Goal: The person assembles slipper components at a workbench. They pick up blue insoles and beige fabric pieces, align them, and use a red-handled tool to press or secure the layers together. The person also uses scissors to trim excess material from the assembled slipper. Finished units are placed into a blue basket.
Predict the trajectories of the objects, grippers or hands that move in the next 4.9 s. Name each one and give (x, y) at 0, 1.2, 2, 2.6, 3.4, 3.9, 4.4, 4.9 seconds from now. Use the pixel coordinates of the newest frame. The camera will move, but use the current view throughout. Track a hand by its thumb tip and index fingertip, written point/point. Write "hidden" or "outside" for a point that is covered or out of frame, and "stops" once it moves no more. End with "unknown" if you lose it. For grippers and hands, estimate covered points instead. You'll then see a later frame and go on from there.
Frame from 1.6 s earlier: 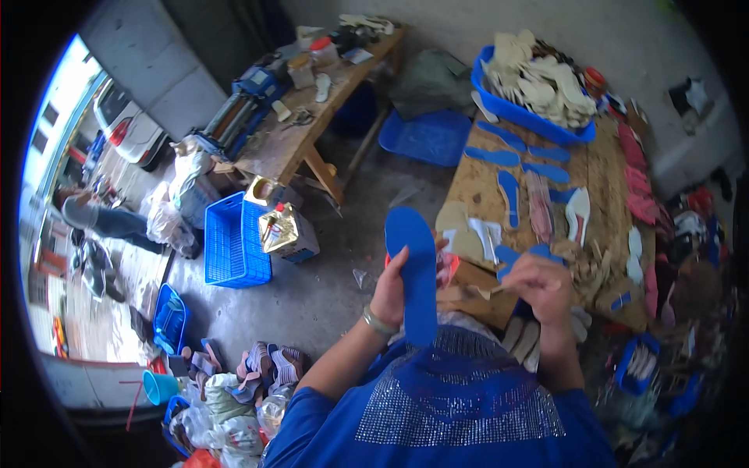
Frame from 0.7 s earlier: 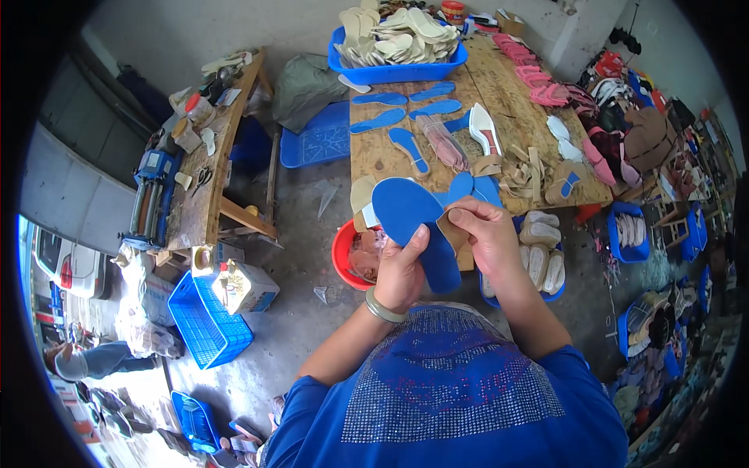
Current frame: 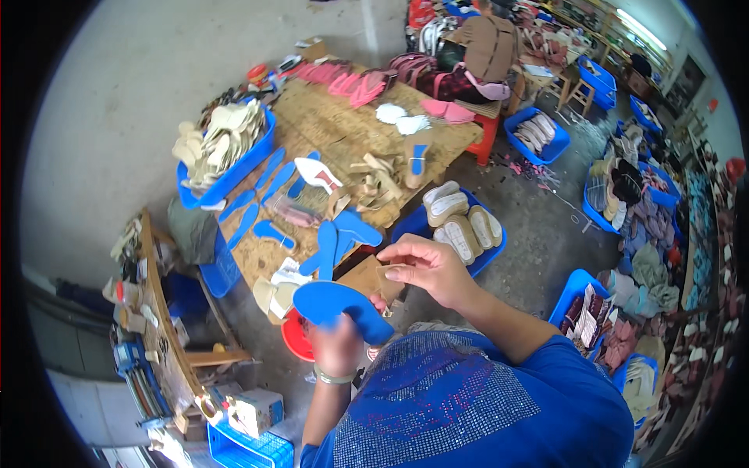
blue insole: (342, 309) (481, 264) (593, 171) (620, 113) (622, 83) (607, 63) (587, 48) (585, 46)
tan edging strip: (382, 276) hidden hidden (625, 123) (628, 87) (612, 67) (588, 48) (582, 46)
left hand: (345, 318)/(357, 295) (488, 273)/(493, 268) (601, 172)/(597, 176) (623, 115)/(624, 117) (626, 84)/(625, 88) (611, 64)/(611, 67) (590, 48)/(586, 49) (587, 45)/(583, 47)
right hand: (390, 273)/(383, 262) (546, 239)/(544, 233) (628, 181)/(624, 179) (631, 125)/(627, 123) (628, 85)/(627, 85) (612, 65)/(612, 66) (572, 52)/(571, 53) (558, 55)/(558, 53)

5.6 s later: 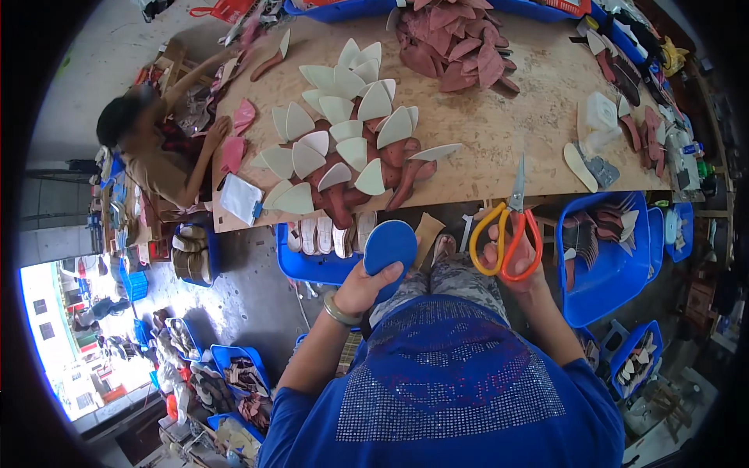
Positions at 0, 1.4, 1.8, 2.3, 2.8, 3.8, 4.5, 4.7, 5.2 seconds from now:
blue insole: (390, 255) (359, 348) (356, 342) (340, 343) (328, 368) (258, 433) (195, 383) (181, 357) (170, 375)
tan edging strip: (428, 232) (384, 344) (382, 330) (360, 311) (329, 339) (243, 419) (188, 369) (178, 368) (161, 367)
orange and yellow handled scissors: (510, 225) (423, 367) (441, 316) (458, 259) (383, 274) (235, 368) (206, 308) (186, 287) (160, 336)
left hand: (400, 266)/(406, 240) (365, 365)/(372, 346) (364, 352)/(372, 341) (349, 343)/(347, 321) (336, 367)/(328, 349) (253, 433)/(248, 424) (194, 382)/(191, 374) (183, 361)/(185, 353) (167, 374)/(169, 368)
right hand: (524, 266)/(508, 203) (415, 380)/(421, 344) (431, 326)/(435, 297) (452, 253)/(443, 246) (383, 277)/(374, 271) (247, 375)/(246, 364) (214, 316)/(215, 302) (194, 289)/(194, 283) (167, 336)/(165, 329)

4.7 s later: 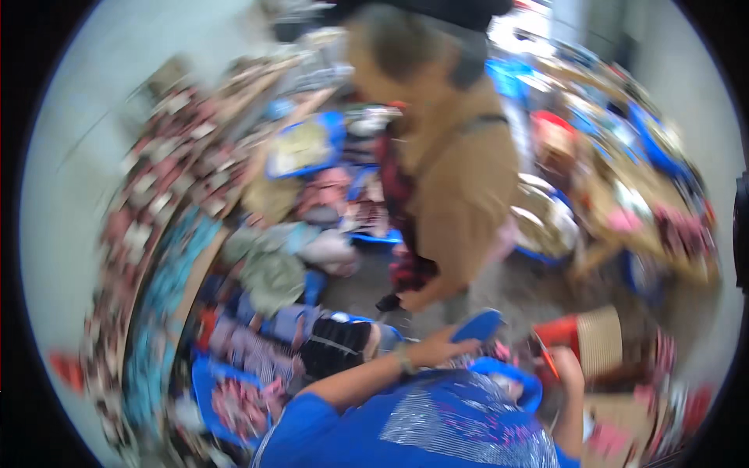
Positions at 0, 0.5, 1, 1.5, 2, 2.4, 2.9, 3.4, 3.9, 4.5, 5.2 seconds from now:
blue insole: (476, 329) (446, 236) (412, 161) (448, 83) (493, 54) (524, 57) (554, 62) (573, 60) (576, 52) (574, 52) (565, 51)
tan edging strip: (464, 324) (467, 221) (426, 156) (455, 81) (503, 56) (533, 63) (562, 70) (577, 64) (577, 54) (575, 53) (565, 50)
orange and yellow handled scissors: (548, 358) (510, 242) (533, 164) (551, 124) (570, 123) (594, 123) (610, 137) (608, 117) stops
left hand: (473, 349)/(478, 339) (453, 241)/(458, 243) (417, 157)/(417, 153) (451, 79)/(451, 81) (497, 53)/(499, 56) (526, 57)/(529, 63) (557, 61)/(558, 70) (574, 57)/(579, 66) (577, 51)/(579, 54) (575, 51)/(577, 53) (565, 49)/(567, 54)
right hand: (538, 363)/(542, 362) (502, 252)/(511, 246) (529, 162)/(532, 166) (545, 128)/(555, 131) (565, 128)/(576, 132) (593, 132)/(601, 130) (612, 145)/(616, 144) (581, 65)/(582, 66) (579, 54)/(581, 56) (577, 52)/(578, 55) (567, 51)/(567, 52)

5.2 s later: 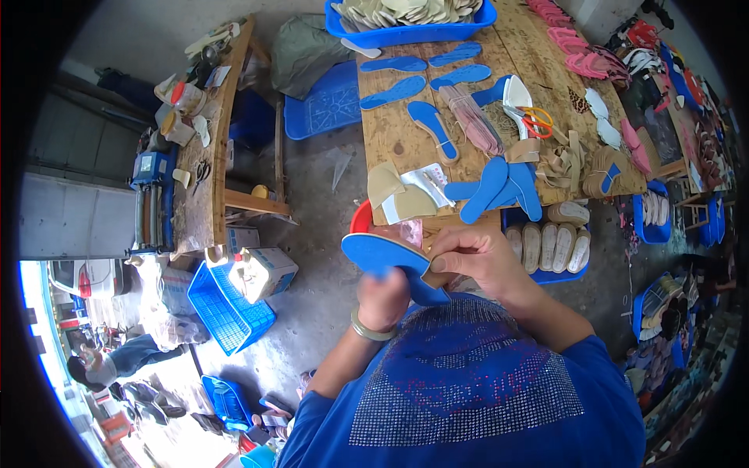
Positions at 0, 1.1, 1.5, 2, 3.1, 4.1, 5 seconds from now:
blue insole: (394, 264) (402, 252) (404, 261) (388, 291) (350, 248) (386, 230) (356, 233)
tan edging strip: (437, 275) (439, 254) (446, 264) (421, 276) (376, 232) (425, 248) (394, 222)
left hand: (394, 270)/(409, 255) (402, 252)/(411, 233) (406, 265)/(415, 243) (415, 309)/(411, 258) (335, 232)/(357, 193) (407, 234)/(421, 215) (358, 207)/(366, 180)
right hand: (434, 265)/(431, 263) (442, 245)/(435, 241) (445, 253)/(443, 250) (423, 296)/(424, 282) (402, 256)/(398, 251) (398, 211)/(400, 214) (430, 231)/(421, 227)

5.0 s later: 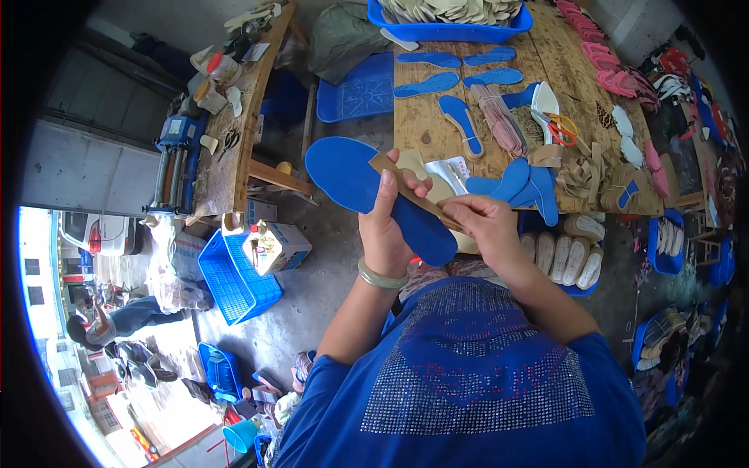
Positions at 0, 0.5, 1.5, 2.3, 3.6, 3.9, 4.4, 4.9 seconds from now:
blue insole: (379, 198) (370, 203) (387, 209) (378, 198) (357, 209) (394, 208) (459, 209) (440, 222)
tan edging strip: (415, 193) (400, 198) (412, 208) (398, 194) (426, 211) (439, 204) (462, 191) (448, 170)
left hand: (384, 171)/(395, 151) (367, 179)/(382, 158) (401, 194)/(406, 182) (410, 203)/(419, 206) (427, 228)/(417, 192) (439, 241)/(430, 225) (460, 222)/(464, 210) (445, 188)/(462, 179)
right hand: (449, 209)/(441, 205) (440, 222)/(431, 219) (430, 240)/(427, 240) (432, 223)/(426, 216) (439, 217)/(443, 210) (442, 216)/(439, 210) (486, 175)/(489, 161) (474, 171)/(469, 156)

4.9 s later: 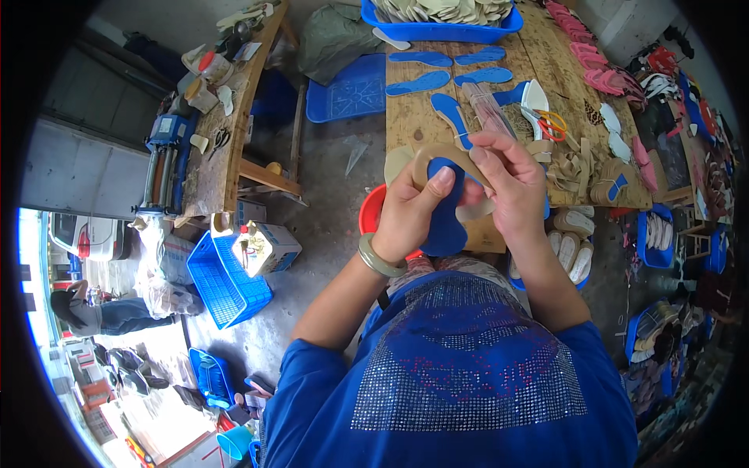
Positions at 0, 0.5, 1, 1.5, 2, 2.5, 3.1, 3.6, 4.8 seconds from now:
blue insole: (444, 204) (422, 202) (426, 211) (427, 209) (416, 191) (406, 192) (404, 187) (440, 180) (438, 161)
tan edging strip: (451, 153) (414, 153) (410, 154) (417, 152) (416, 161) (410, 170) (407, 175) (450, 176) (478, 145)
left hand: (449, 169)/(463, 162) (407, 164)/(427, 160) (434, 176)/(419, 154) (436, 174)/(423, 162) (434, 190)/(445, 180) (422, 191)/(431, 187) (433, 198)/(435, 187) (461, 188)/(467, 179) (453, 156)/(453, 155)
right hand: (476, 153)/(470, 140) (446, 197)/(441, 185) (438, 204)/(433, 193) (444, 221)/(442, 213) (456, 196)/(449, 193) (453, 205)/(448, 200) (439, 202)/(434, 197) (491, 170)/(481, 159) (543, 131)/(536, 113)

